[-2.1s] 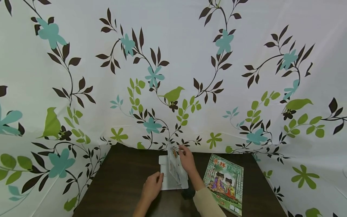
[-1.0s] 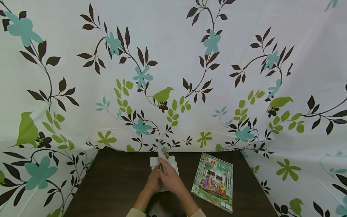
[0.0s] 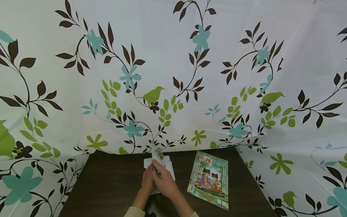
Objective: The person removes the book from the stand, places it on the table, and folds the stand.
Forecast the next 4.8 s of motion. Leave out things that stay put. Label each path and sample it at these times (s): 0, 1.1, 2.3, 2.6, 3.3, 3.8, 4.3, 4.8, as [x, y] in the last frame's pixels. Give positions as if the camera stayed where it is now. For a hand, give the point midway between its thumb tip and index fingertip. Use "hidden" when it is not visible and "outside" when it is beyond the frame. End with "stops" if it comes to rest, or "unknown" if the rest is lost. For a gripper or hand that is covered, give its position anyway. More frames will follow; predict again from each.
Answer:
white folding book stand: [158, 168] [164, 170] [163, 171] [160, 171] [157, 170] [153, 171] [152, 174] [152, 174]
left hand: [154, 172] [159, 169] [158, 169] [153, 161] [146, 171] [135, 181] [130, 186] [130, 188]
right hand: [150, 168] [165, 164] [163, 164] [160, 165] [142, 175] [133, 187] [131, 194] [131, 196]

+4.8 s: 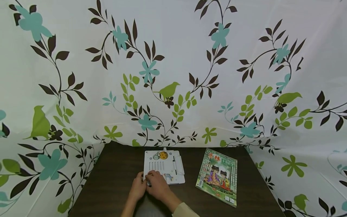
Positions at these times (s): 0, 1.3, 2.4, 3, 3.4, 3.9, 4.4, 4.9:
left hand: [142, 178] [142, 185] [148, 194] [151, 194] [151, 194] [152, 193] [151, 191] [151, 190]
right hand: [143, 185] [160, 177] [175, 159] [175, 159] [175, 160] [176, 162] [177, 163] [178, 165]

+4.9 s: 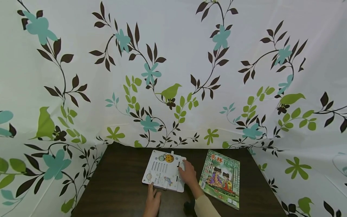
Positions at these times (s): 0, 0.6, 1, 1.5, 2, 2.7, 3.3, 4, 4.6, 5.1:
white folding book stand: [164, 171] [165, 171] [165, 172] [167, 172] [168, 172] [169, 171] [170, 171] stops
left hand: [153, 191] [153, 188] [152, 185] [152, 183] [151, 179] [150, 172] [151, 169] [154, 165] [156, 162] [154, 167]
right hand: [180, 166] [182, 167] [182, 171] [183, 176] [183, 181] [182, 185] [181, 188] [179, 192] stops

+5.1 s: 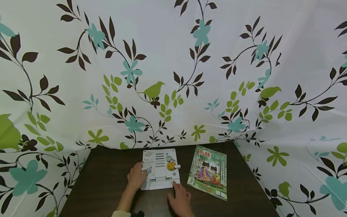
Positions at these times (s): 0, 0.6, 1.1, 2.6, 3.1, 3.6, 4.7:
left hand: [142, 169] [148, 190] [150, 196] [145, 187] [141, 176] stops
right hand: [168, 191] [167, 187] [167, 190] [171, 181] [178, 169] [177, 171] [176, 171]

